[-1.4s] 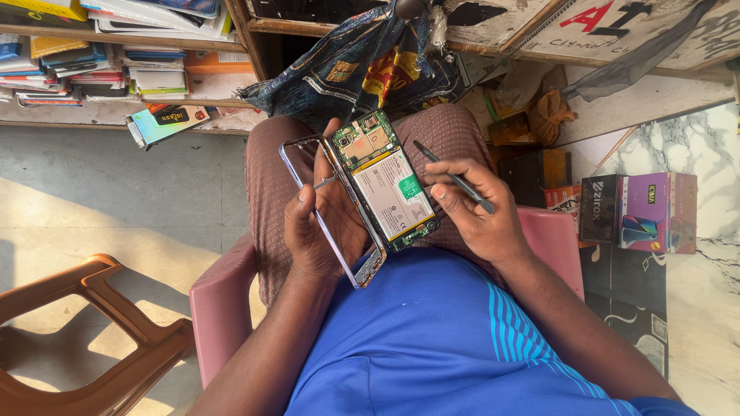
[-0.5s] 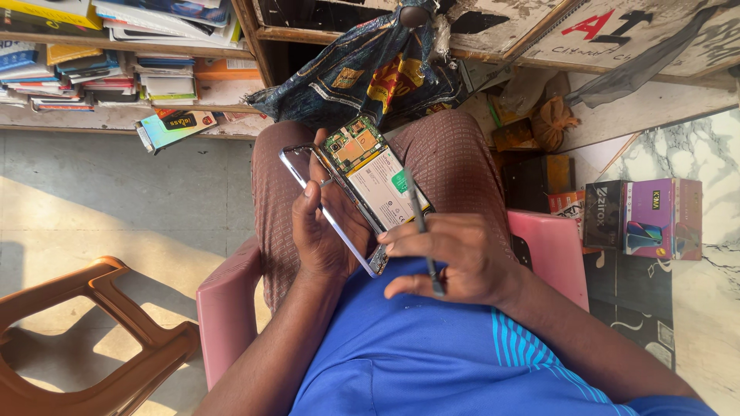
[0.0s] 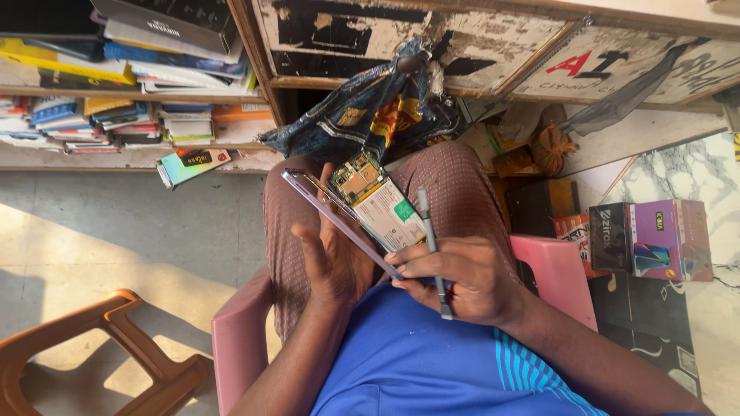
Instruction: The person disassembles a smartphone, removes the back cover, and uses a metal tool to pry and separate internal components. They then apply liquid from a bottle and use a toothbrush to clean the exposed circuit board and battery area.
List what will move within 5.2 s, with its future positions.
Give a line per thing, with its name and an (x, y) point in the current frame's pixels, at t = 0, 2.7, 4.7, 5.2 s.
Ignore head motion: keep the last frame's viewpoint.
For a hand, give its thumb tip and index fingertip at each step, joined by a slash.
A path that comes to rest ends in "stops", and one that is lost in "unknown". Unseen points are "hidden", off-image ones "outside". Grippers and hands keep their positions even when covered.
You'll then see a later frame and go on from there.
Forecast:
opened smartphone with exposed battery: (379, 210) (392, 219) (382, 240) (382, 246)
left hand: (289, 233)/(329, 164) (315, 214)/(351, 163) (390, 225)/(387, 196) (395, 233)/(394, 204)
right hand: (400, 287)/(408, 272) (527, 42)/(528, 31) unknown

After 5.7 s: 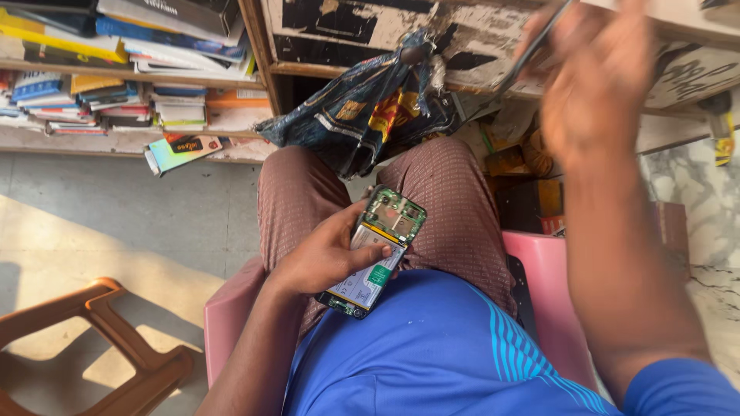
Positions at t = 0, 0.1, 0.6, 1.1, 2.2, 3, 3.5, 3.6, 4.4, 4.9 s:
opened smartphone with exposed battery: (372, 252) (375, 260) (377, 280) (380, 285) (378, 284) (377, 287) (377, 289) (377, 289) (373, 285) (370, 280)
flat dark metal pry tool: hidden (494, 115) (440, 217) (456, 224) (434, 227) (422, 229) (416, 229) (416, 229) (434, 225) (451, 246)
left hand: (389, 252)/(394, 214) (392, 265)/(395, 222) (394, 289)/(392, 243) (381, 305)/(393, 275) (388, 287)/(400, 275) (388, 287)/(399, 272) (386, 288)/(393, 278) (386, 288)/(393, 276) (384, 285)/(401, 268) (380, 280)/(392, 271)

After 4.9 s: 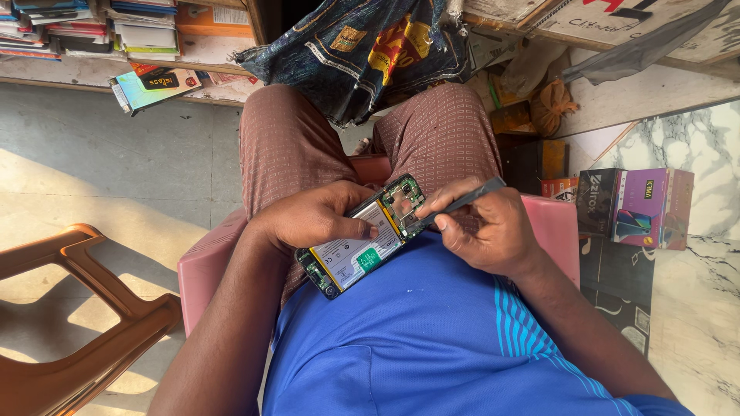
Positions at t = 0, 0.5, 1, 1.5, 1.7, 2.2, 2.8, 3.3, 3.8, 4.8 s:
opened smartphone with exposed battery: (363, 237) (362, 236) (361, 236) (367, 204) (371, 212) (374, 214) (376, 211) (373, 173) (370, 168) (385, 207)
flat dark metal pry tool: (457, 203) (453, 188) (452, 185) (469, 183) (428, 202) (445, 233) (455, 233) (488, 174) (464, 185) (495, 176)
left hand: (375, 237)/(388, 228) (373, 237)/(385, 229) (374, 238)/(389, 228) (375, 207)/(391, 190) (379, 214)/(394, 197) (380, 219)/(395, 205) (381, 215)/(398, 195) (375, 172)/(384, 154) (369, 161)/(378, 141) (318, 191)/(371, 177)
right hand: (437, 223)/(436, 206) (441, 201)/(437, 188) (444, 195)/(440, 185) (456, 192)/(443, 189) (425, 214)/(410, 189) (426, 221)/(421, 212) (425, 214)/(431, 198) (458, 178)/(450, 170) (436, 189)/(430, 186) (456, 193)/(443, 167)

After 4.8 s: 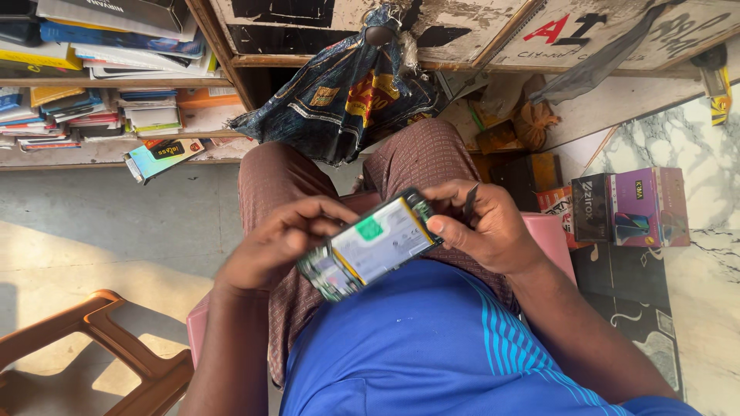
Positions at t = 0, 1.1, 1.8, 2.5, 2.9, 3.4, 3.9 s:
flat dark metal pry tool: (469, 202) (461, 204) (458, 220) (459, 221) (461, 208) (460, 216) (455, 236)
left hand: (302, 242)/(355, 218) (378, 212)/(365, 214) (386, 217)/(364, 224) (388, 220)/(375, 212) (392, 225)/(378, 204) (391, 228)/(374, 200) (382, 221)/(377, 207)
right hand: (436, 223)/(421, 200) (437, 207)/(431, 188) (426, 224)/(420, 212) (429, 227)/(421, 213) (432, 223)/(424, 206) (431, 226)/(423, 215) (424, 242)/(416, 229)

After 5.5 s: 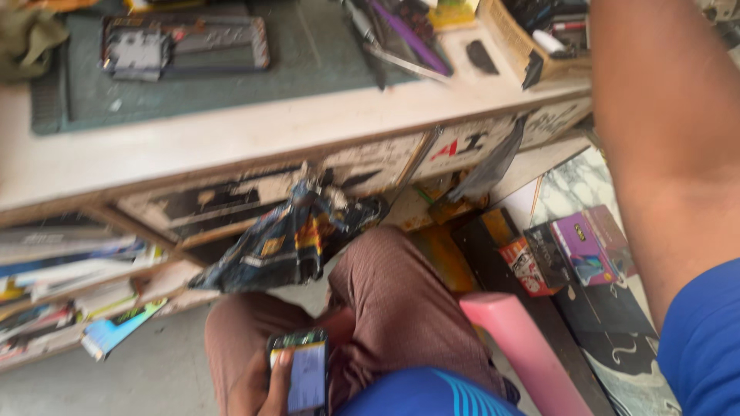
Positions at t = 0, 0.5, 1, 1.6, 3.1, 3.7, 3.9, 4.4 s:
opened smartphone with exposed battery: (301, 379) (275, 329) (315, 328) (363, 324) (359, 332) (329, 322) (321, 309) (313, 313)
clear spray bottle with white nozzle: hidden hidden outside (491, 358) (418, 379) (448, 343) (439, 376) (406, 382)
left hand: (285, 353)/(291, 347) (276, 313)/(278, 303) (289, 303)/(290, 286) (351, 305)/(344, 306) (360, 324)/(345, 303) (298, 306)/(296, 286) (308, 310)/(276, 279) (312, 323)/(267, 296)

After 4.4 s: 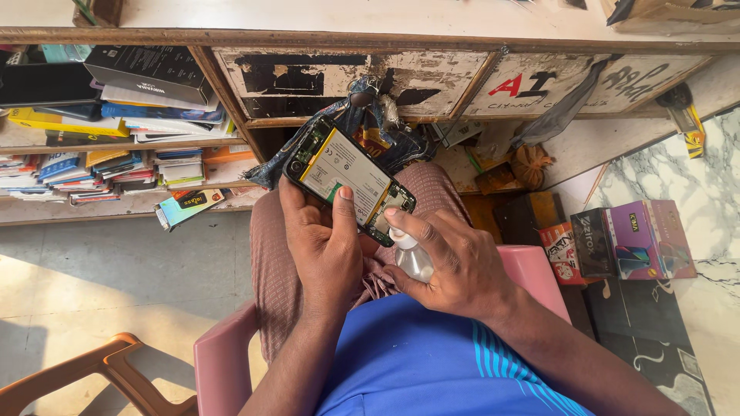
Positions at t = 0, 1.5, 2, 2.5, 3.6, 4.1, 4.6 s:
opened smartphone with exposed battery: (349, 181) (358, 235) (364, 233) (360, 229) (375, 261) stops
flat dark metal pry tool: outside outside hidden hidden (456, 270) stops
left hand: (346, 189)/(315, 156) (340, 224)/(334, 198) (345, 229)/(332, 198) (340, 227)/(332, 198) (360, 254)/(354, 223) (362, 255)/(356, 225) (365, 257)/(363, 230)

